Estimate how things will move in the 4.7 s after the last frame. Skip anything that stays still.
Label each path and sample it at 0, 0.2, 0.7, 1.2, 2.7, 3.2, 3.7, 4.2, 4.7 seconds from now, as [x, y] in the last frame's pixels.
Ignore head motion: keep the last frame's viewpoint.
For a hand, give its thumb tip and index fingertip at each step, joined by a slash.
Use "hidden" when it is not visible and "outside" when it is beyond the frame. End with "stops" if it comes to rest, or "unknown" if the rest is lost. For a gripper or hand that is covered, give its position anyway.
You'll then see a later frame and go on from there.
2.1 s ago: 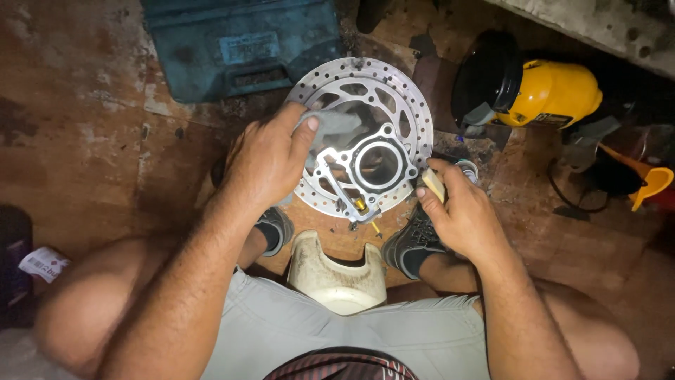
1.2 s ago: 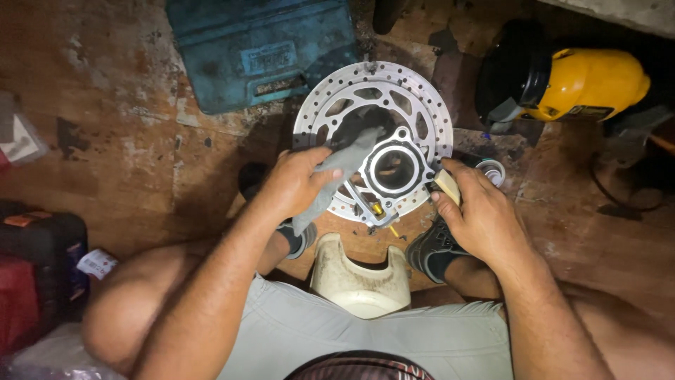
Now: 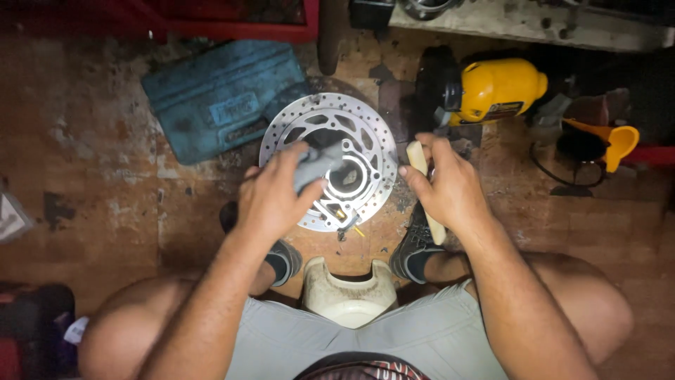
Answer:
grey cloth rag: [315, 167] [336, 164] [346, 156] [348, 167] [258, 80] [240, 80] [255, 105] [232, 120] [222, 115]
wooden-handled wire brush: [426, 190] [431, 189] [454, 199] [461, 210] [275, 59] [257, 57] [271, 70] [246, 84] [236, 93]
teal and purple spray can: [430, 167] [430, 167] [430, 167] [430, 167] [425, 167] [421, 159] [471, 188] [427, 235] [415, 222]
metal engine cylinder block: [342, 182] [344, 184] [344, 172] [335, 178] [329, 161] stops
left hand: [324, 186]/[308, 148] [354, 199]/[325, 151] [348, 193]/[332, 136] [324, 197]/[355, 150] [286, 69]/[258, 83] [267, 72]/[231, 90] [281, 95]/[253, 114] [256, 112]/[226, 125] [244, 107]/[218, 118]
right hand: [407, 171]/[423, 141] [414, 162]/[430, 126] [480, 152]/[481, 122] [476, 168]/[481, 137] [423, 189]/[444, 151] [435, 176]/[445, 138] [500, 191]/[566, 122] [432, 225]/[453, 171] [397, 219]/[397, 184]

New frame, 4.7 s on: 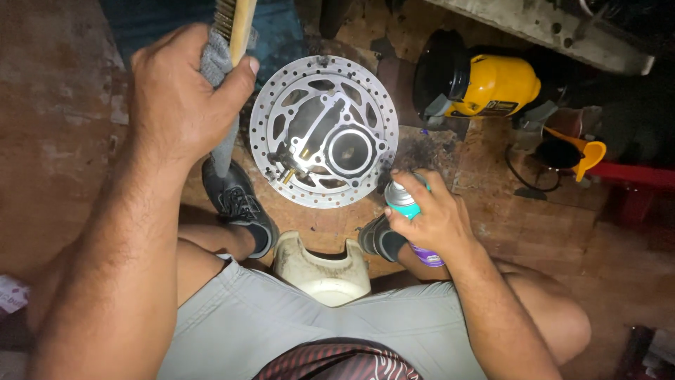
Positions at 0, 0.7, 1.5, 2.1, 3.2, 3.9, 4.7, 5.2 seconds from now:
grey cloth rag: [217, 65] [232, 67] [223, 64] [222, 61] [266, 88] [335, 110] [270, 120] [269, 120]
wooden-handled wire brush: [239, 40] [258, 35] [249, 29] [249, 24] [296, 41] [472, 126] [437, 113] [431, 139]
teal and purple spray can: [412, 216] [413, 212] [384, 207] [399, 229] [407, 177] [417, 170] stops
left hand: [246, 60]/[211, 68] [263, 63]/[245, 59] [252, 62]/[220, 66] [249, 60]/[215, 65] [306, 88]/[273, 84] [315, 129]/[324, 101] [353, 137]/[359, 100] [346, 133]/[357, 102]
right hand: [391, 210]/[397, 174] [390, 206]/[399, 167] [358, 204]/[361, 163] [377, 232]/[380, 194] [403, 194]/[425, 148] [479, 125]/[476, 98] [404, 142]/[385, 125] [390, 184]/[383, 181]

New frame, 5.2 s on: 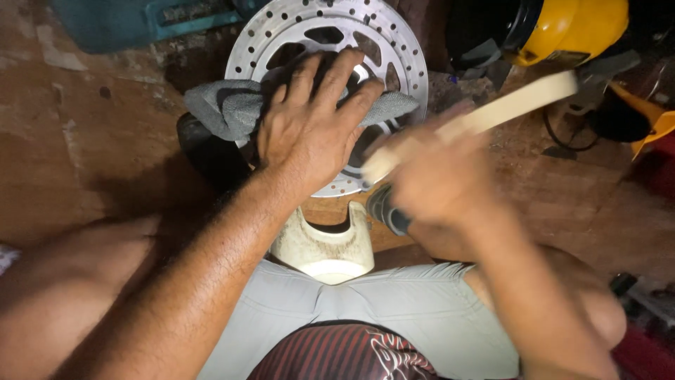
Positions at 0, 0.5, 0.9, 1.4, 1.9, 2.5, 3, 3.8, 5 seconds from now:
wooden-handled wire brush: [469, 123] [421, 150] [439, 130] [415, 148] [502, 104] [497, 104] [412, 142] [428, 138] [477, 113]
left hand: [358, 123]/[376, 83] [361, 118]/[376, 84] [360, 121]/[372, 85] [361, 129]/[377, 89] [365, 127]/[373, 88] [363, 128]/[373, 88] [356, 126]/[374, 90] [356, 125]/[376, 91] [370, 116]/[379, 91]
right hand: [409, 181]/[400, 171] [370, 201]/[374, 208] [374, 187]/[379, 181] [334, 218]/[356, 212] [407, 142]/[429, 123] [395, 149]/[422, 137] [320, 215]/[374, 208] [324, 216]/[374, 190] [384, 159]/[413, 156]

